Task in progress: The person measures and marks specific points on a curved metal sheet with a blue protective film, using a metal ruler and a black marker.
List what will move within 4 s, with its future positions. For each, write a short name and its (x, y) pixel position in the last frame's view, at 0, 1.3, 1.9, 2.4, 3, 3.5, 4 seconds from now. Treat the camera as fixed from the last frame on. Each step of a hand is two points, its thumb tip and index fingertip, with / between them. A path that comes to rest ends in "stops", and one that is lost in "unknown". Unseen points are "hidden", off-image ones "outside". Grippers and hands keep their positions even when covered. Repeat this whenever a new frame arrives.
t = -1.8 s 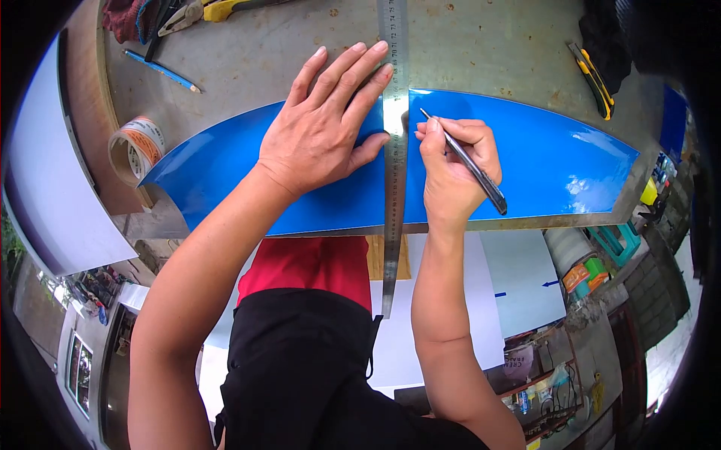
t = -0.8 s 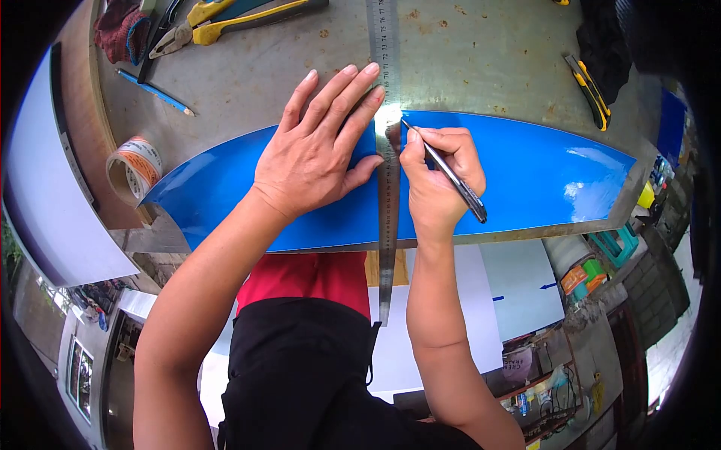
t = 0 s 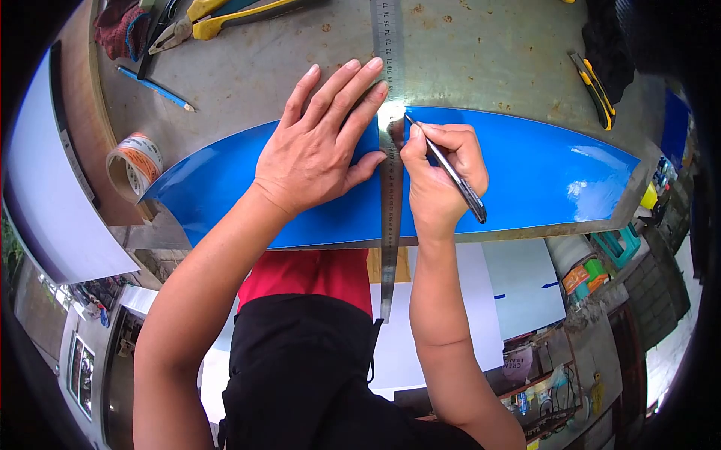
black marker pen: (448, 170) (466, 304) (407, 291) (407, 287) (409, 284) stops
right hand: (406, 130)/(425, 131) (459, 266)/(456, 259) (395, 267)/(393, 263) (391, 260)/(391, 256) (391, 256)/(392, 248) (392, 248)/(392, 246) (391, 247)/(391, 245)

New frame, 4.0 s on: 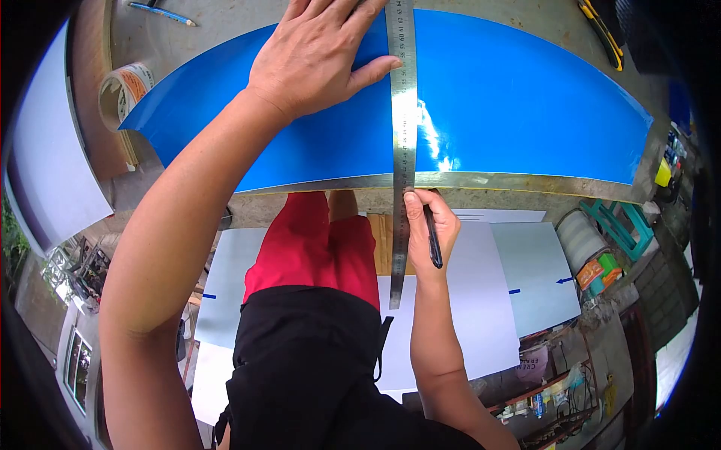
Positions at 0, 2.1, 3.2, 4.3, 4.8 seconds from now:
long steel ruler: (403, 112) (407, 106) (408, 122) (407, 127) (407, 128)
black marker pen: (433, 235) (435, 237) (458, 225) (455, 203) (455, 204)
right hand: (406, 193)/(406, 194) (407, 197)/(407, 196) (427, 189)/(438, 184) (419, 166)/(434, 166) (419, 165)/(433, 165)

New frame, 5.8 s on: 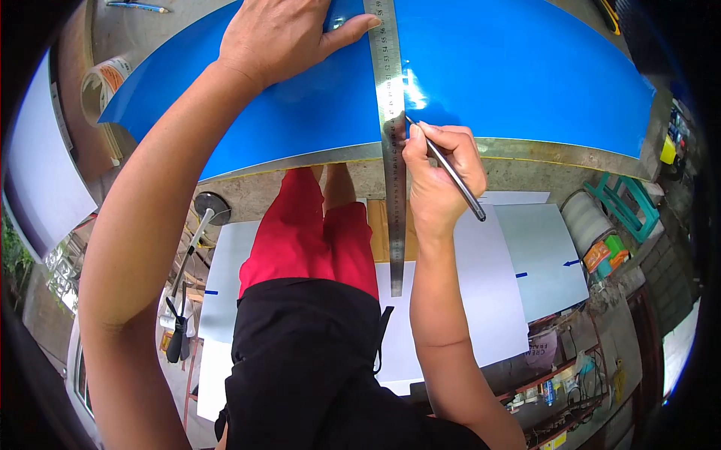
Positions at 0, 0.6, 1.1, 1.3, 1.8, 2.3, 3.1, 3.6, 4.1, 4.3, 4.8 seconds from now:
long steel ruler: hidden hidden hidden (390, 94) hidden hidden hidden (390, 100) (389, 96) (389, 95) (392, 76)
black marker pen: (448, 169) (464, 193) (451, 186) (450, 183) (448, 181) (448, 180) (448, 179) (448, 179) (482, 224) (444, 225) (424, 242)
right hand: (406, 130)/(421, 129) (432, 156)/(446, 152) (412, 152)/(429, 152) (409, 148)/(426, 150) (407, 145)/(425, 147) (406, 143)/(425, 145) (408, 142)/(423, 144) (409, 143)/(424, 145) (473, 197)/(466, 191) (433, 196)/(428, 184) (399, 217)/(397, 204)

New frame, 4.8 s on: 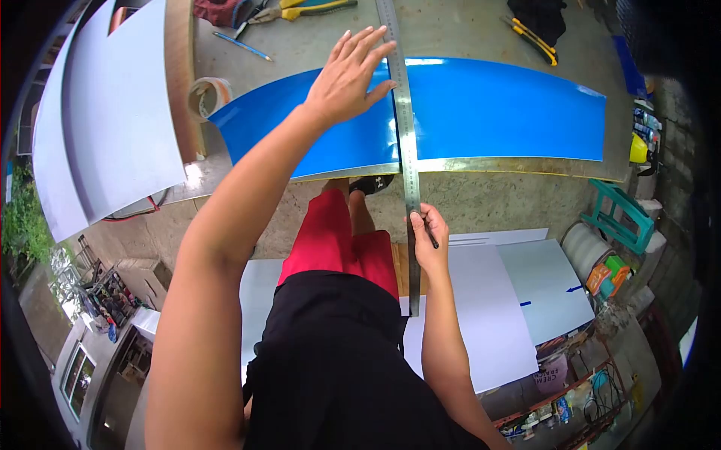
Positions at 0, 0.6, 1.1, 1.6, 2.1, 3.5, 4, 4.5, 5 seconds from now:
long steel ruler: (406, 124) (448, 97) (457, 123) (509, 146) (568, 140) (596, 140) (574, 121) (588, 122) (596, 114)
black marker pen: (430, 232) (476, 279) (473, 312) (481, 322) (485, 352) (571, 268) (572, 226) (581, 222) (598, 87)
right hand: (412, 213)/(411, 208) (455, 265)/(453, 252) (455, 308)/(457, 291) (467, 315)/(470, 298) (488, 343)/(484, 332) (582, 254)/(578, 247) (581, 209)/(577, 207) (587, 204)/(585, 198) (609, 87)/(610, 92)

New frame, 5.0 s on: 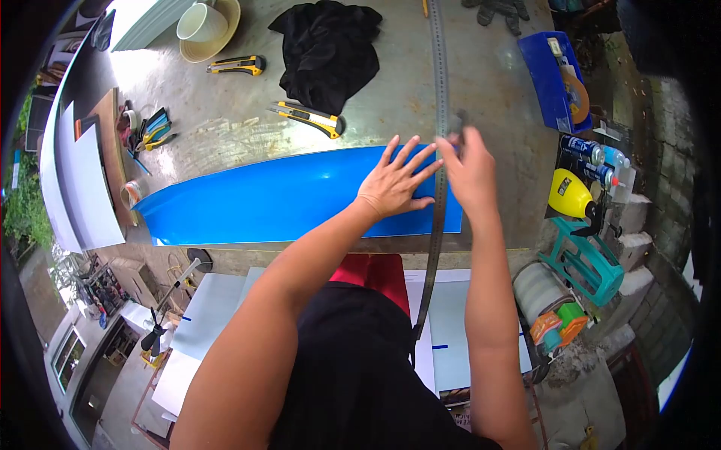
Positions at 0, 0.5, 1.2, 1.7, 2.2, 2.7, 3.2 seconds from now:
long steel ruler: (442, 174) (444, 155) (439, 168) (436, 187) (439, 198) (439, 208) (439, 210)
black marker pen: (458, 133) (413, 109) (352, 84) (352, 84) (352, 84) hidden hidden
yellow and black utility knife: (310, 118) (310, 118) (452, 230) (449, 259) (455, 257) (454, 255) (444, 251)
right hand: (440, 139)/(455, 143) (319, 111)/(334, 93) (439, 225)/(448, 221) (436, 256)/(442, 257) (445, 262)/(457, 251) (449, 263)/(465, 243) (443, 264)/(452, 245)

